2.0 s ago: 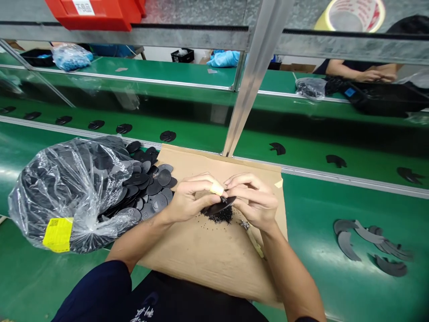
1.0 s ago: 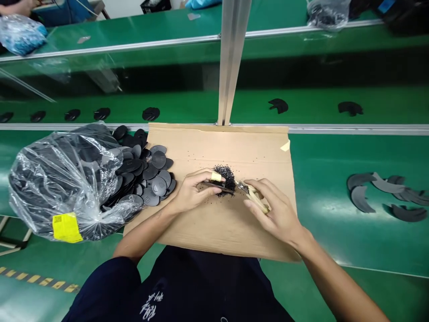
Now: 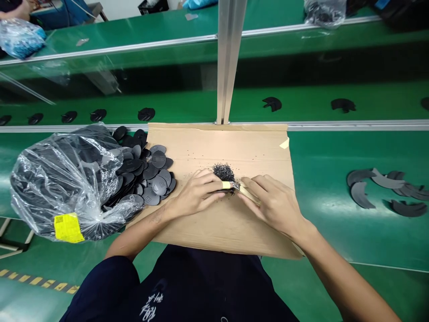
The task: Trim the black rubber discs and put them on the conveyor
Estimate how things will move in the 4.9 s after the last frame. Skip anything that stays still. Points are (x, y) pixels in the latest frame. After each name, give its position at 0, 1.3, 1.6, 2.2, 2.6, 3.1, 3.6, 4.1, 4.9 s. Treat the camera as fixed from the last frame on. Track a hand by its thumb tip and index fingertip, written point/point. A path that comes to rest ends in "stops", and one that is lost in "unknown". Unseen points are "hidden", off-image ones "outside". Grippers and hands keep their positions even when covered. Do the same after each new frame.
yellow-handled cutters: (247, 192) (249, 198) (248, 199) (257, 201) (265, 205) (258, 208) stops
black disc assembly: (223, 190) (226, 198) (226, 198) (185, 107) (185, 113) (157, 112) stops
black rubber disc: hidden hidden hidden hidden hidden hidden (160, 154) (191, 151) (218, 155)
black crescent piece: (272, 103) (272, 103) (272, 103) (272, 103) (272, 103) (265, 98) (290, 88) (221, 154) (220, 144)
left hand: (223, 192)/(229, 185) (223, 197)/(230, 191) (227, 202)/(230, 192) (184, 112)/(186, 109) (184, 112)/(188, 112) (172, 120)/(174, 120) (162, 158)/(158, 152) (189, 148)/(190, 139) (220, 152)/(224, 136)
right hand: (241, 192)/(240, 183) (246, 193)/(237, 185) (251, 190)/(240, 188) (253, 202)/(252, 185) (266, 203)/(265, 184) (266, 107)/(258, 105) (296, 83)/(297, 86) (225, 153)/(224, 148) (220, 154)/(230, 160)

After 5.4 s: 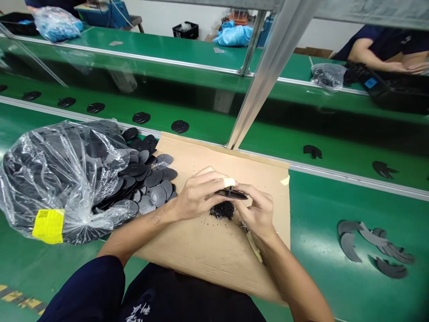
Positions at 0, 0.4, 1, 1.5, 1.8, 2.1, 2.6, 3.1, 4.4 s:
yellow-handled cutters: (252, 242) (252, 242) (252, 242) (252, 242) (251, 239) (271, 229) (263, 228) stops
black rubber disc: (226, 193) (226, 201) (227, 202) (219, 188) (222, 197) (229, 208) (233, 214) (234, 213) (226, 219)
black crescent piece: (237, 195) (237, 203) (237, 203) (227, 188) (231, 198) (235, 210) (237, 216) (238, 215) (233, 225)
left hand: (232, 195)/(241, 184) (235, 205)/(242, 192) (235, 208)/(238, 195) (228, 194)/(229, 184) (232, 201)/(233, 193) (237, 213)/(240, 206) (235, 220)/(240, 214) (237, 222)/(240, 211) (216, 214)/(227, 211)
right hand: (229, 193)/(226, 189) (233, 199)/(223, 193) (233, 199)/(224, 196) (236, 221)/(239, 194) (248, 238)/(250, 222) (262, 227)/(258, 211) (247, 224)/(249, 209) (250, 220)/(252, 214) (256, 220)/(251, 211)

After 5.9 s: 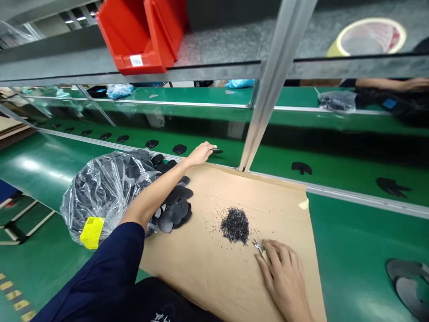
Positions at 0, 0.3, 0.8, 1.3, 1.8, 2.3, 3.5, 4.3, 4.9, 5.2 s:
black crescent piece: (219, 151) (219, 152) (219, 157) (211, 156) stops
black rubber disc: hidden hidden hidden hidden (184, 192) (209, 178) (237, 197) (237, 211) stops
black crescent piece: (302, 167) (302, 167) (302, 167) (295, 174) (288, 182) (280, 192) (247, 189) (244, 196) (247, 197) (249, 199)
left hand: (209, 151)/(215, 149) (215, 153)/(214, 150) (212, 157)/(214, 156) (173, 184)/(174, 184) (183, 196)/(186, 190) (212, 177)/(212, 167) (244, 196)/(243, 181) (245, 213)/(250, 203) (245, 216)/(251, 204) (244, 217)/(252, 203)
right hand: (259, 254)/(259, 238) (264, 270)/(269, 245) (301, 223)/(294, 211) unknown

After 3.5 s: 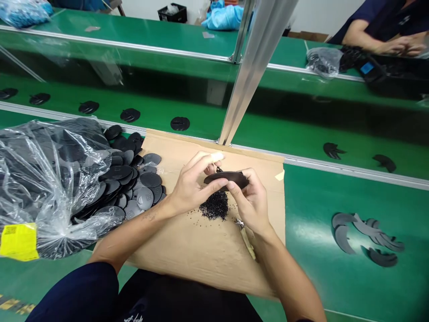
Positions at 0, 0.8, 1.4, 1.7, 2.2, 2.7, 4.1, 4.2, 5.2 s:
yellow-handled cutters: (246, 237) (246, 237) (246, 237) (246, 237) (246, 237) (246, 233) (236, 209) (240, 207) (241, 212)
black rubber disc: (220, 179) (220, 199) (222, 201) (223, 201) (224, 200) (215, 187) (210, 199) (209, 195) (219, 206)
black crescent piece: (235, 179) (233, 204) (236, 207) (237, 207) (241, 207) (228, 196) (222, 204) (222, 200) (233, 212)
left hand: (229, 178)/(227, 159) (229, 201)/(236, 190) (229, 205)/(238, 193) (228, 205)/(238, 191) (234, 208)/(243, 189) (226, 194)/(229, 183) (219, 205)/(219, 198) (218, 200)/(215, 195) (219, 207)/(223, 204)
right hand: (227, 180)/(231, 180) (230, 193)/(222, 192) (231, 197)/(224, 194) (232, 197)/(224, 194) (231, 196)/(223, 193) (242, 239)/(247, 218) (232, 207)/(231, 198) (232, 208)/(232, 198) (237, 208)/(233, 198)

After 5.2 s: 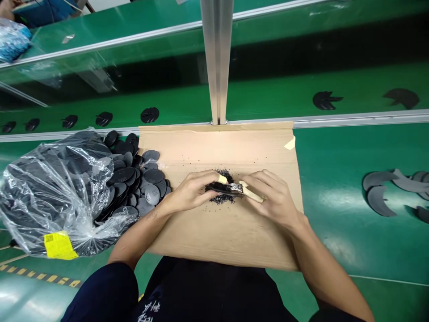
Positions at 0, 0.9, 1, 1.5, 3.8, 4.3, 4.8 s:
yellow-handled cutters: (248, 191) (250, 187) (245, 189) (265, 204) (261, 208) stops
black rubber disc: (221, 189) (210, 176) (186, 163) (183, 106) (152, 119) stops
black crescent piece: (232, 192) (220, 177) (199, 161) (188, 106) (157, 119) stops
black crescent piece: (325, 99) (325, 99) (325, 99) (325, 99) (372, 68) (229, 155) (235, 163)
left hand: (221, 190)/(225, 186) (209, 177)/(213, 175) (196, 158)/(197, 160) (190, 105)/(191, 103) (161, 171)/(161, 166) outside/(261, 311) (301, 267)/(301, 287)
right hand: (242, 188)/(235, 178) (244, 186)/(241, 176) (246, 190)/(237, 180) (261, 206)/(244, 196) (374, 55)/(356, 65) (227, 154)/(228, 150) (227, 166)/(232, 156)

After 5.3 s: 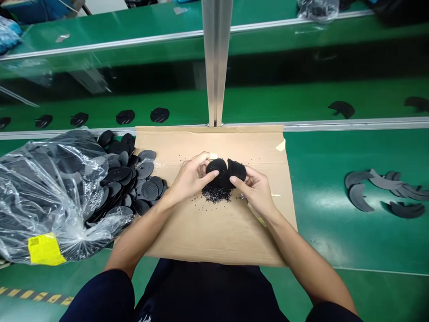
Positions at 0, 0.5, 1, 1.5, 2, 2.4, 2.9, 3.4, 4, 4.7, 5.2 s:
yellow-handled cutters: (255, 212) (255, 212) (255, 212) (255, 212) (255, 212) (255, 212) (255, 212) (255, 212) (255, 212) (255, 212) (266, 201)
black rubber disc: (216, 172) (210, 169) (219, 174) (221, 177) (225, 180) (225, 180) (221, 187) (221, 195) (225, 198) (211, 190) (213, 188)
black crescent piece: (236, 171) (238, 172) (236, 175) (236, 177) (241, 179) (242, 180) (241, 187) (237, 196) (237, 199) (223, 187) (225, 188)
left hand: (219, 170)/(218, 165) (213, 166)/(212, 153) (222, 171)/(216, 168) (224, 175)/(218, 170) (228, 180)/(225, 170) (228, 180)/(225, 173) (234, 187)/(233, 177) (235, 199)/(243, 182) (237, 203)/(238, 191) (227, 194)/(226, 180) (231, 194)/(227, 185)
right hand: (228, 176)/(227, 168) (231, 174)/(234, 170) (229, 179)/(232, 176) (229, 181)/(232, 177) (232, 178)/(237, 182) (232, 179)/(238, 182) (232, 185)/(233, 185) (233, 192)/(226, 189) (232, 195)/(223, 194) (241, 212)/(241, 179) (259, 202)/(254, 186)

